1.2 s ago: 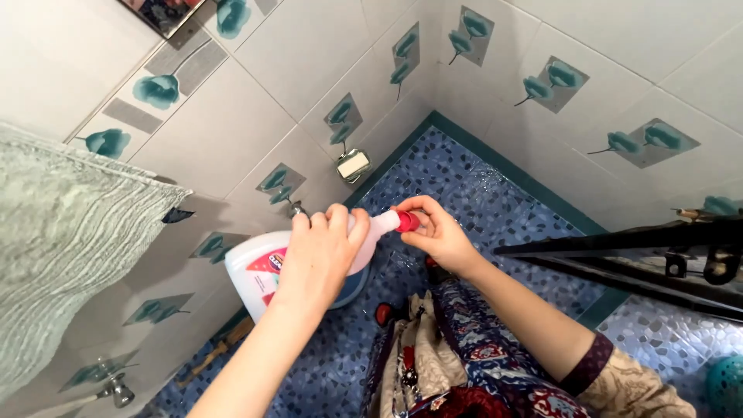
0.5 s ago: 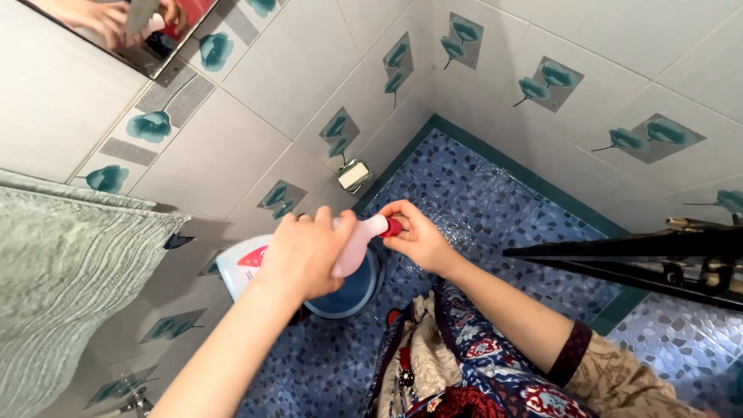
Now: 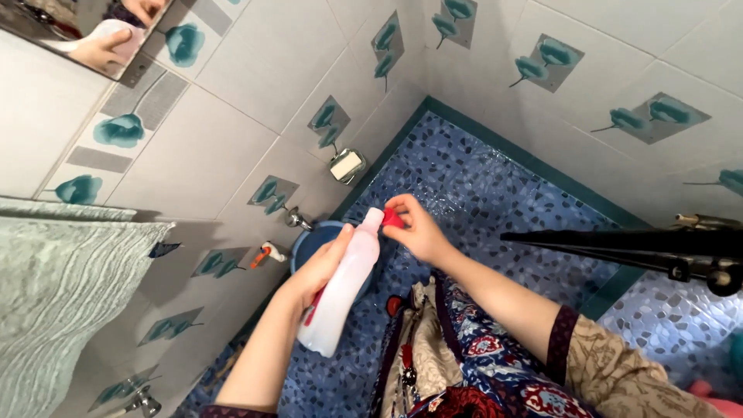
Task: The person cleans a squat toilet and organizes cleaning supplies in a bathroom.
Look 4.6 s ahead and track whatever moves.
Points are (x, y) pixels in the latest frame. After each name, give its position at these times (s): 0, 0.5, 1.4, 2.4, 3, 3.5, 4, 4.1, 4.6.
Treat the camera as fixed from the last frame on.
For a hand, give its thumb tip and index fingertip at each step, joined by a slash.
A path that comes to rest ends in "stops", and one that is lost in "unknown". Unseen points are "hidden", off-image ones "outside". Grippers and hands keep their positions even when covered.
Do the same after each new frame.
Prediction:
white cleaner bottle with pink label: (341, 284) (387, 205) (569, 163) (485, 296) (522, 339) (402, 396) outside outside outside
red bottle cap: (392, 217) (465, 161) hidden hidden hidden hidden hidden hidden hidden
left hand: (348, 225)/(367, 245) (384, 148)/(380, 179) (396, 213)/(399, 217) (477, 296)/(481, 303) (511, 343)/(515, 352) (401, 417)/(408, 408) outside outside outside
right hand: (387, 231)/(390, 205) (458, 159)/(449, 164) (576, 156)/(554, 165) (485, 285)/(477, 293) (519, 331)/(514, 339) (395, 397)/(401, 401) outside outside outside

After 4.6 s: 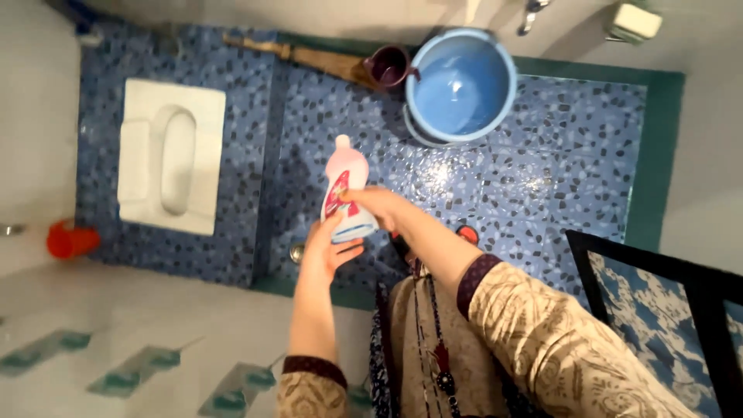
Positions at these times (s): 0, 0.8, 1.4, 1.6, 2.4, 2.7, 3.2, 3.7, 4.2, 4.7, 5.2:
white cleaner bottle with pink label: (347, 193) (372, 169) (450, 169) (447, 177) (547, 86) (572, 61) (627, 33) outside outside hidden hidden
red bottle cap: hidden (442, 149) (635, 158) (652, 145) (686, 51) (633, 86) outside outside hidden hidden hidden
left hand: (337, 213)/(343, 215) (391, 188)/(358, 151) (442, 194)/(438, 139) (441, 202)/(433, 149) (541, 109)/(559, 53) (562, 82)/(601, 26) (611, 65)/(667, 9) outside unknown
right hand: (342, 196)/(338, 204) (438, 168)/(448, 124) (659, 173)/(649, 134) (633, 144)/(632, 127) (684, 75)/(689, 40) (647, 81)/(646, 88) outside outside outside unknown

